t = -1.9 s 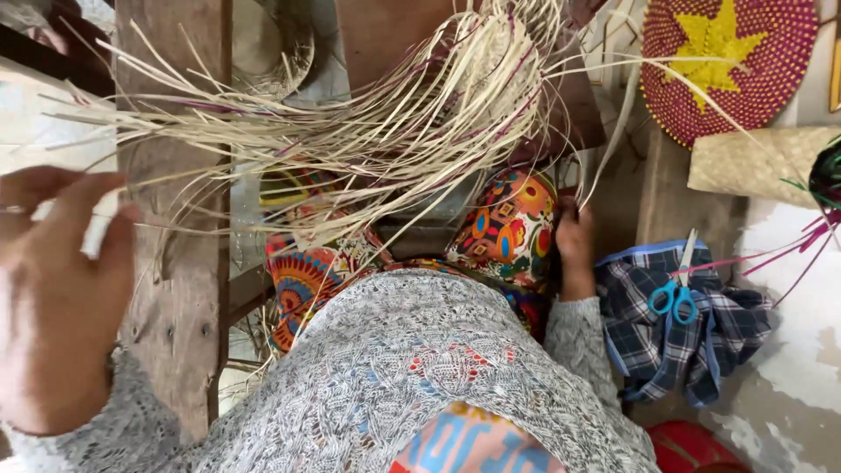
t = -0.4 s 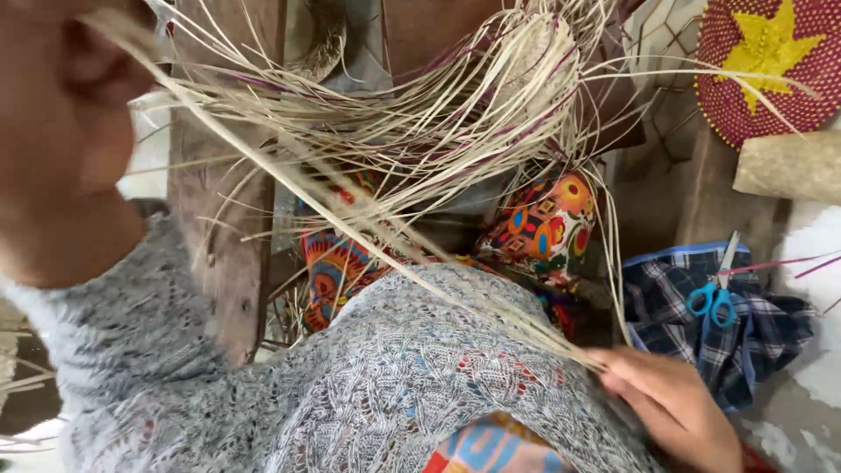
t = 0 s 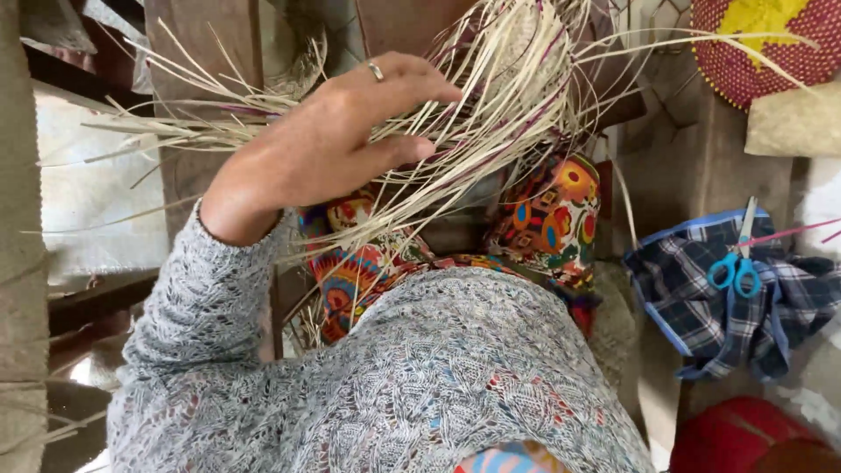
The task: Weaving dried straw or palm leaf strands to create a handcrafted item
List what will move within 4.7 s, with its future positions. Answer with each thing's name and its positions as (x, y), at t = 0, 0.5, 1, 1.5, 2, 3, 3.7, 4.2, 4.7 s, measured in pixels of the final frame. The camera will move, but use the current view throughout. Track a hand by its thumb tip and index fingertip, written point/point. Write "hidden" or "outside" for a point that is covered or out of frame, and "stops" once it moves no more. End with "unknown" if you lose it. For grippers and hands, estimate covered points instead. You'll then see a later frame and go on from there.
single pale straw strip: (627, 210) (619, 216) (492, 233) (444, 276) (729, 142) (433, 193) (553, 158) (550, 178) (422, 183)
left hand: (430, 148)/(461, 95) (449, 232)/(475, 224) (484, 244)/(475, 247) (331, 302)/(334, 301) (421, 201)/(435, 198) (373, 52)/(393, 54) (531, 179)/(551, 153) (486, 169)/(473, 168) (535, 185)/(532, 189)
right hand: (615, 426)/(612, 428) (614, 393)/(612, 387) (509, 248)/(492, 229) (578, 282)/(566, 275) (628, 215)/(696, 176) (485, 283)/(476, 284) (540, 183)/(537, 173) (604, 200)/(603, 199) (571, 215)/(547, 204)

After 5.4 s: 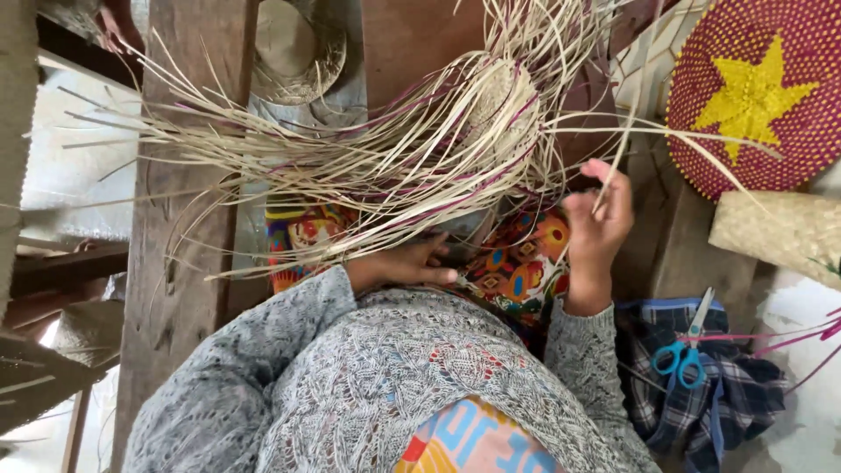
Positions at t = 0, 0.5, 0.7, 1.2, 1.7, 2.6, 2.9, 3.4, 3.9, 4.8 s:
partly woven straw piece with long loose strands: (489, 121) (470, 105) (481, 91) (511, 101) (491, 101) (525, 87) (532, 90) (502, 94) (472, 104) (482, 106)
left hand: (459, 279)/(448, 236) (374, 181)/(380, 156) (306, 28)/(331, 39) (372, 33)/(358, 54) (465, 168)/(475, 151) (530, 105)/(494, 50) (551, 92)/(524, 75) (486, 109)/(475, 116) (370, 94)/(332, 31) (443, 184)/(452, 181)
right hand: (564, 199)/(595, 167) (497, 185)/(522, 157) (520, 182)/(532, 166) (515, 224)/(531, 201) (480, 206)/(491, 192) (507, 310)/(497, 271) (537, 169)/(555, 145) (445, 177)/(475, 173) (438, 190)/(457, 202) (456, 245)/(476, 222)

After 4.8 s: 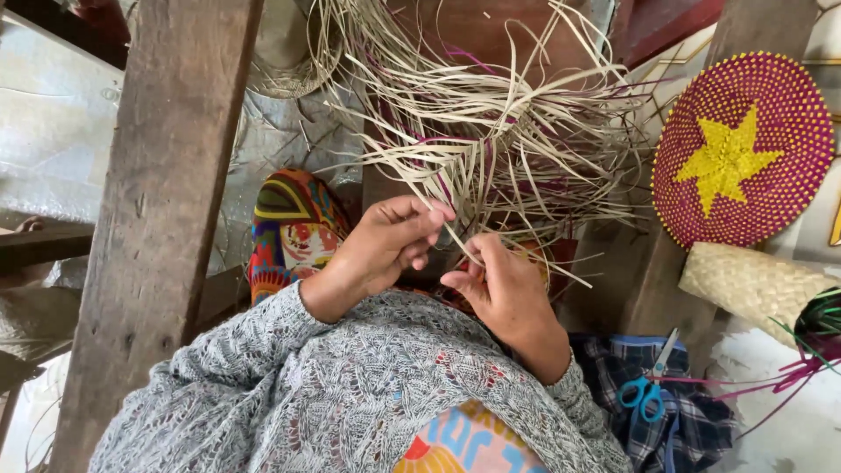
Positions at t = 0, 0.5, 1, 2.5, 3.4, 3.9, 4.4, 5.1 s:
partly woven straw piece with long loose strands: (476, 147) (476, 147) (476, 147) (476, 147) (476, 147) (495, 127) (474, 127) (462, 131)
single pale straw strip: (449, 233) (519, 308) (364, 250) (499, 264) (269, 142) (499, 205) hidden hidden
left hand: (442, 215)/(450, 211) (460, 259)/(481, 258) (339, 149)/(361, 142) (486, 275)/(484, 277) (380, 144)/(391, 145) (493, 141)/(473, 141) (465, 145)/(447, 160) (427, 155)/(430, 159)
right hand: (448, 275)/(470, 254) (418, 309)/(418, 310) (424, 353)/(432, 362) (518, 279)/(510, 276) (501, 260)/(494, 256) (543, 206)/(530, 207) (472, 141)/(475, 130) (461, 160)/(464, 144)

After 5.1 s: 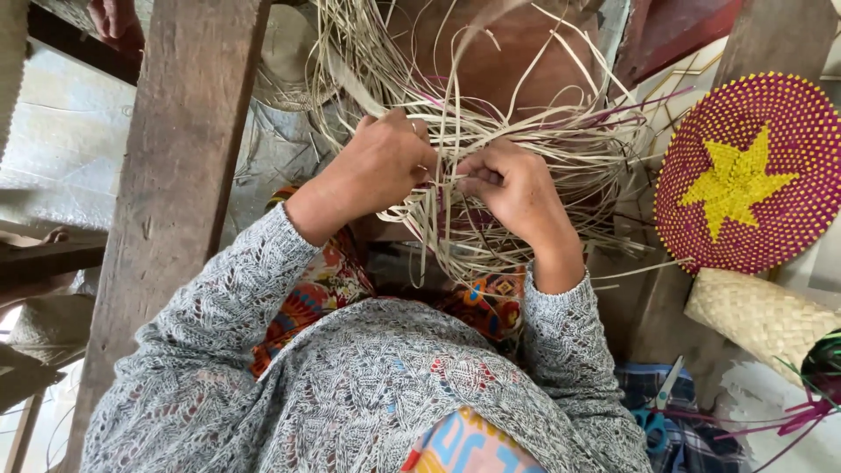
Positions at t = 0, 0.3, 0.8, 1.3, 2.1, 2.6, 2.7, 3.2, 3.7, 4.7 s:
left hand: (423, 179)/(426, 182) (429, 183)/(429, 173) (430, 189)/(435, 188) (431, 198)/(437, 198) (448, 206)/(447, 204) (452, 195)/(445, 191) (451, 196)/(445, 191) (442, 193)/(439, 194) (439, 188)/(442, 188) (436, 190)/(434, 186)
right hand: (456, 186)/(458, 170) (452, 186)/(460, 170) (457, 190)/(460, 179) (457, 193)/(459, 184) (453, 189)/(453, 186) (444, 177)/(445, 178) (442, 181)/(442, 183) (444, 215)/(443, 217) (457, 204)/(469, 203) (455, 185)/(459, 183)

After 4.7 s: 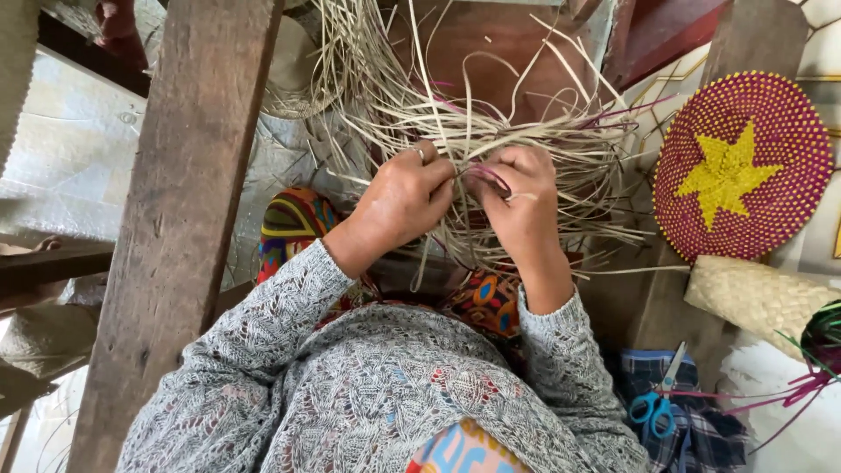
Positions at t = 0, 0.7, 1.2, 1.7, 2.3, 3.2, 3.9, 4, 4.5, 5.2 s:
left hand: (450, 182)/(448, 178) (457, 175)/(456, 168) (450, 169)/(449, 162) (443, 164)/(445, 163) (450, 181)/(446, 177) (455, 174)/(447, 172) (463, 166)/(451, 167) (461, 166)/(449, 165) (453, 162)/(448, 160) (451, 172)/(439, 167)
right hand: (470, 175)/(475, 173) (463, 151)/(468, 154) (450, 191)/(456, 194) (456, 186)/(467, 199) (455, 162)/(459, 158) (490, 193)/(493, 193) (554, 174)/(545, 166) (532, 169)/(536, 163) (486, 173)/(481, 172) (474, 189)/(476, 191)

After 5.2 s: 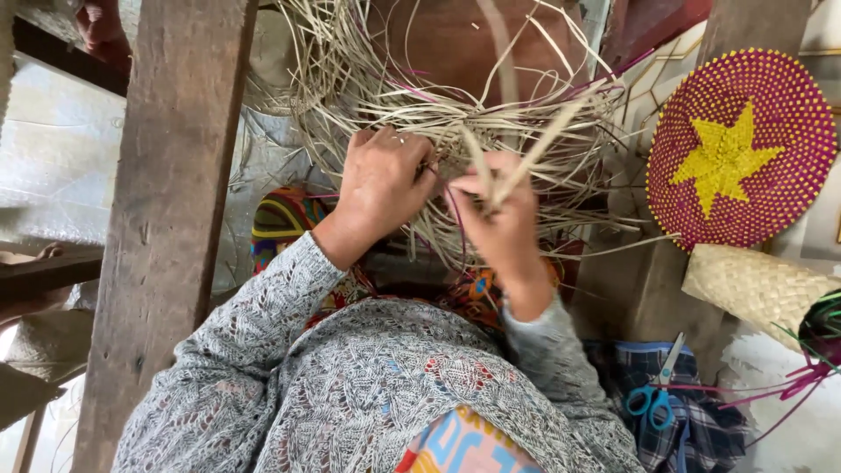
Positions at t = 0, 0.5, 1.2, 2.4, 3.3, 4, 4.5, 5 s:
partly woven straw piece with long loose strands: (457, 145) (446, 145) (429, 131) (432, 138) (430, 166) (432, 165) (433, 162) (443, 169)
left hand: (434, 168)/(421, 163) (424, 169)/(421, 167) (407, 156)/(407, 153) (425, 141)/(418, 149) (394, 320)/(379, 322) (400, 180)/(400, 183) (417, 187)/(405, 187) (423, 196)/(407, 199)
right hand: (454, 186)/(457, 188) (499, 160)/(483, 144) (419, 141)/(413, 145) (440, 120)/(427, 84) (446, 158)/(446, 146) (426, 171)/(418, 153) (430, 189)/(422, 181) (420, 220)/(424, 227)

